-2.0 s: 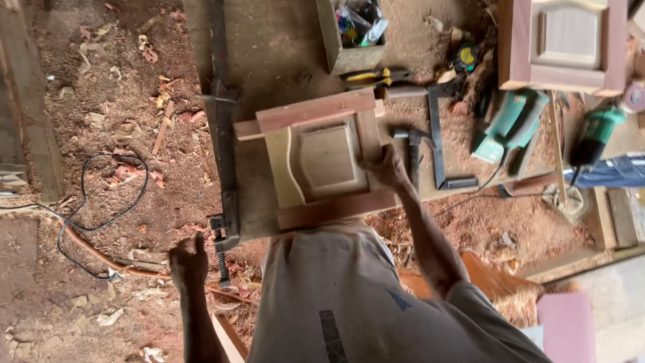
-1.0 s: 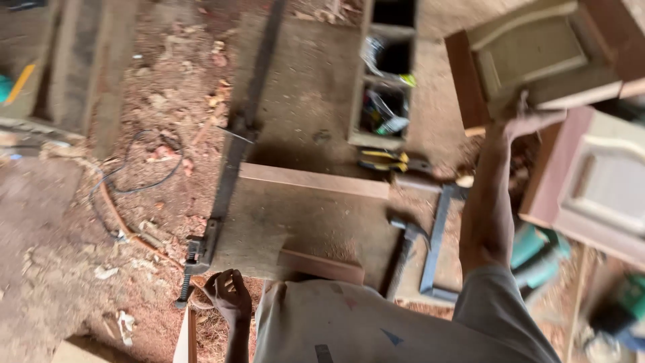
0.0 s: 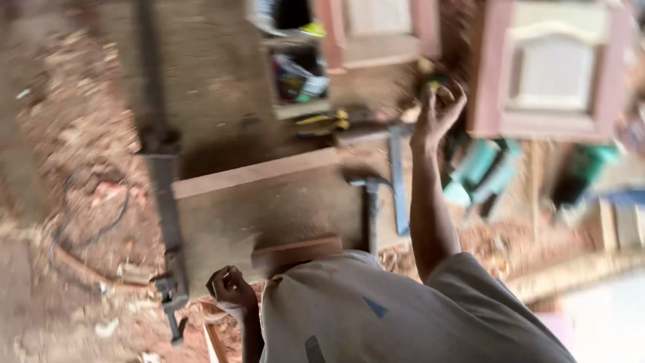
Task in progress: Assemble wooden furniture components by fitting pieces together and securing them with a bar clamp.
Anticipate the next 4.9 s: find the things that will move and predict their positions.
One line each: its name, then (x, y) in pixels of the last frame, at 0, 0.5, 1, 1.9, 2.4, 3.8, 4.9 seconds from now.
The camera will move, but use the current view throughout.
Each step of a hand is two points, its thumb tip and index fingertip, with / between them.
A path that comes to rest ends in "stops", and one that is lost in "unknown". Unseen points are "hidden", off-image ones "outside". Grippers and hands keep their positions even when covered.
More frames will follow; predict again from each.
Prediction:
wooden panel door with pink frame: (552, 71) (532, 67) (549, 48) (352, 214) (270, 212) stops
metal try square: (399, 187) (399, 187) (399, 187) (399, 187) (399, 187) (399, 187) (391, 235)
left hand: (230, 272)/(229, 272) (224, 266)/(226, 266) (218, 280)/(221, 282) (256, 277)/(240, 253) (217, 254)/(203, 237) (220, 232)/(223, 227) (244, 301)/(240, 274)
right hand: (434, 92)/(450, 88) (551, 110)/(564, 135) (581, 86)/(579, 103) (380, 271)/(380, 257) (303, 250)/(307, 242) (320, 210)/(325, 205) (347, 247)/(354, 243)

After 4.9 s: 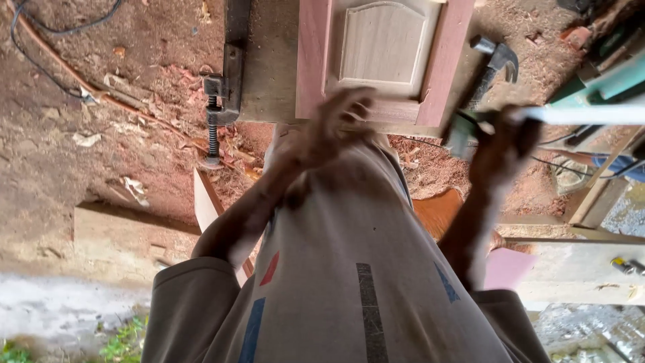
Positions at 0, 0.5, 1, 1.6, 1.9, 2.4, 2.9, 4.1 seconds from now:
metal try square: (564, 115) outside outside outside outside outside outside outside
left hand: (371, 123)/(373, 90) (283, 26)/(279, 22) outside outside outside outside outside outside
right hand: (492, 113)/(506, 110) (329, 62)/(337, 49) (342, 15)/outside (344, 22)/outside (344, 23)/outside (342, 17)/outside (344, 14)/outside (469, 38)/(489, 33)

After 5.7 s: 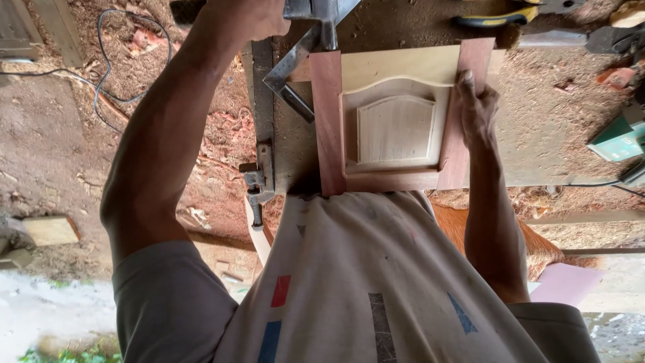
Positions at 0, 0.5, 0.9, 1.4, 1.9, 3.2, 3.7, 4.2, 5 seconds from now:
wooden panel door with pink frame: (396, 123) (396, 124) (395, 119) (390, 115) (388, 117) stops
metal try square: (300, 52) (300, 52) (300, 52) (300, 52) (255, 40) (362, 55) stops
claw hammer: (282, 8) (281, 9) (279, 9) (384, 154) (375, 153) stops
right hand: (465, 74)/(472, 103) (467, 75)/(461, 96) (464, 71)/(456, 90) (459, 66)/(451, 84) (459, 69)/(464, 82) (422, 83)/(441, 44) (421, 84)/(439, 51) stops

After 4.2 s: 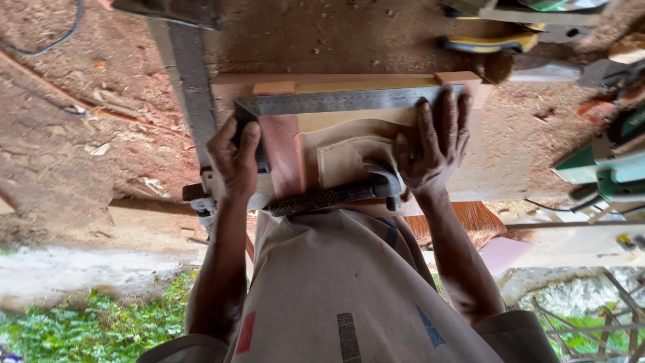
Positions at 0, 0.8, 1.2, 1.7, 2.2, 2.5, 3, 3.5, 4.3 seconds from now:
wooden panel door with pink frame: (355, 146) (355, 146) (355, 146) (355, 146) (355, 146) (355, 146) (355, 146) (358, 155) (348, 191)
metal try square: (333, 101) (331, 103) (335, 101) (364, 134) (528, 249) (516, 161) (577, 131) stops
claw hammer: (343, 195) (343, 195) (343, 195) (343, 195) (351, 195) (370, 208) (518, 151) (500, 166) (500, 166)
left hand: (254, 123)/(262, 127) (249, 125)/(257, 120) (250, 122)/(257, 115) (248, 180)/(254, 178) (329, 213)/(343, 198) (351, 235)/(351, 213) (478, 185)/(493, 165) (284, 181)/(270, 176) (322, 288)/(296, 257)
right hand: (396, 135)/(419, 102) (398, 135)/(420, 103) (399, 132)/(422, 101) (434, 227)/(463, 190) (431, 258)/(437, 251) (501, 197)/(497, 189) (517, 244)/(525, 240) (428, 178)/(439, 159) (387, 125)/(391, 121)

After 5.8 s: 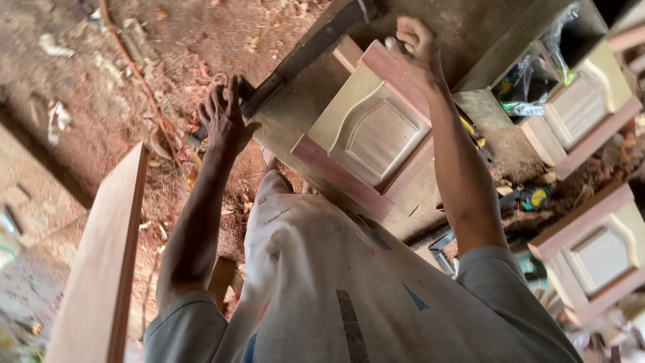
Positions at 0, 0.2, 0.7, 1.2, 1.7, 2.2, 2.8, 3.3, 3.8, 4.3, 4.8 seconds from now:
long metal bar clamp: (292, 63) (291, 54) (295, 32) (355, 90) (397, 127) (395, 137) (391, 156) (383, 157) (366, 159) (373, 141) (368, 146)
left hand: (260, 125)/(233, 75) (261, 127)/(232, 70) (250, 105)/(239, 75) (312, 161)/(299, 146) (350, 189)/(336, 198) (353, 201)/(342, 214) (351, 201)/(339, 207) (348, 202)/(338, 205) (330, 213)/(321, 191) (295, 280)/(262, 255) (292, 233)/(292, 231)
right hand: (387, 39)/(397, 21) (434, 16)/(452, 16) (309, 32)/(330, 34) (348, 72)/(341, 78) (382, 108)/(376, 109) (367, 117)/(368, 117) (370, 218)/(362, 171) (362, 196)/(365, 170) (340, 177)/(339, 172) (344, 172)/(324, 172) (334, 196)/(316, 183)

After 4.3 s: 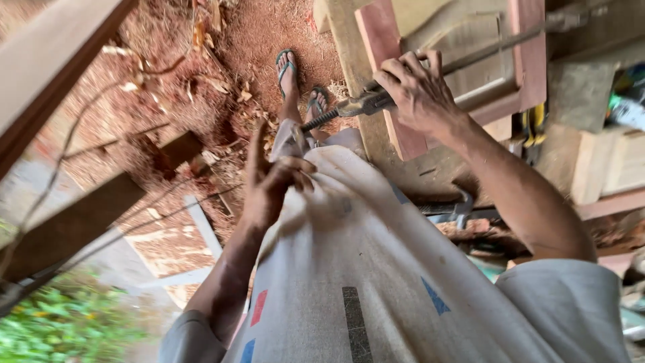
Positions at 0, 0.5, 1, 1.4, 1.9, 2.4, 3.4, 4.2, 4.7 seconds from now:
long metal bar clamp: (453, 68) (451, 65) (437, 74) (437, 75) (433, 75) (441, 74) (433, 74) (428, 75) (438, 76)
left hand: (289, 161)/(259, 120) (301, 122)/(300, 122) (294, 116)/(292, 108) (307, 147)/(306, 145) (295, 99)/(291, 91) (304, 145)/(298, 131) (317, 148)/(307, 144) (317, 136)/(310, 151) (322, 140)/(305, 127)
right hand: (395, 90)/(377, 74) (365, 113)/(357, 84) (344, 102)/(348, 108) (346, 104)/(346, 104) (336, 120)/(344, 110) (344, 103)/(346, 107) (333, 108)/(335, 113) (330, 107)/(335, 115) (349, 111)/(341, 94)

